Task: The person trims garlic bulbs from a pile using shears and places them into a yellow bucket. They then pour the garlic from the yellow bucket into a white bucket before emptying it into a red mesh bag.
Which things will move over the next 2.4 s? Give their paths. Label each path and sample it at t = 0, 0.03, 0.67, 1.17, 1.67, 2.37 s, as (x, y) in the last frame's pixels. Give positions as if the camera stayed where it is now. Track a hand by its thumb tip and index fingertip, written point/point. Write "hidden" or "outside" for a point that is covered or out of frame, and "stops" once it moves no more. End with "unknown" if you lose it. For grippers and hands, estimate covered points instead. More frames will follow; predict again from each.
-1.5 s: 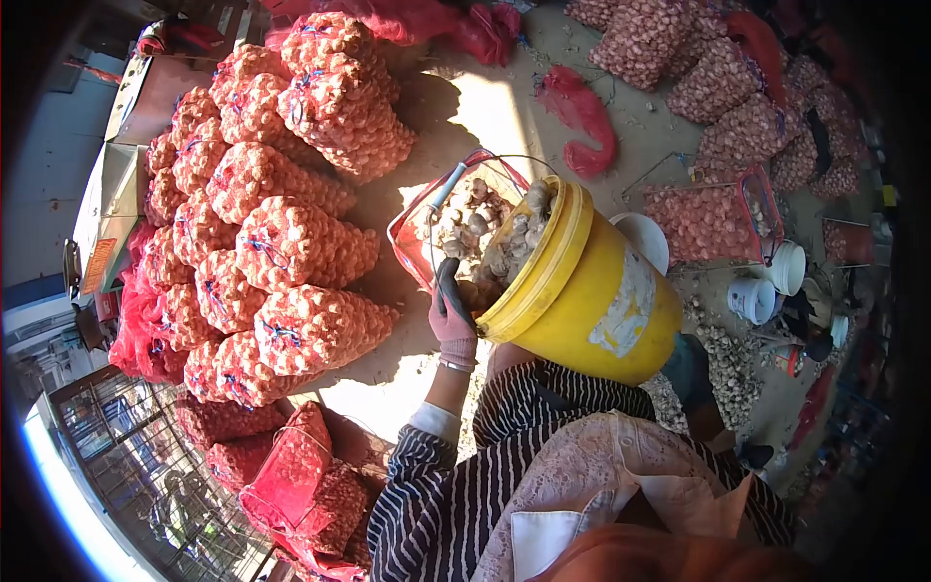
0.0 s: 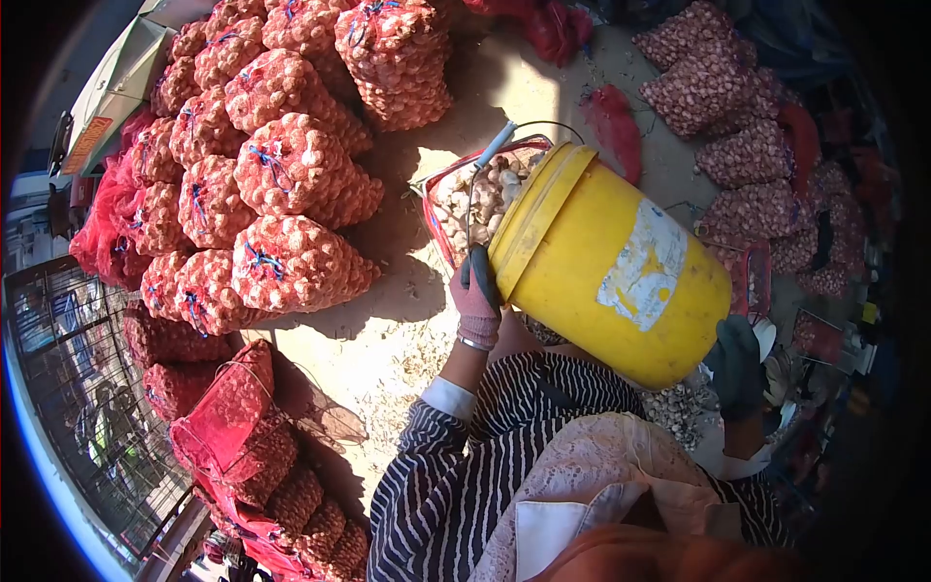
yellow plastic bucket: (608, 265) (608, 263) (613, 259) (648, 273) (645, 319) (679, 415)
left hand: (477, 252)/(488, 271) (475, 251)/(486, 271) (484, 263)/(489, 268) (513, 260)/(526, 269) (643, 350)/(654, 340) (643, 425)/(652, 416)
right hand: (723, 328)/(722, 330) (723, 326)/(722, 326) (741, 305)/(739, 309) (755, 346)/(750, 342) (684, 405)/(682, 392) (687, 442)/(683, 435)

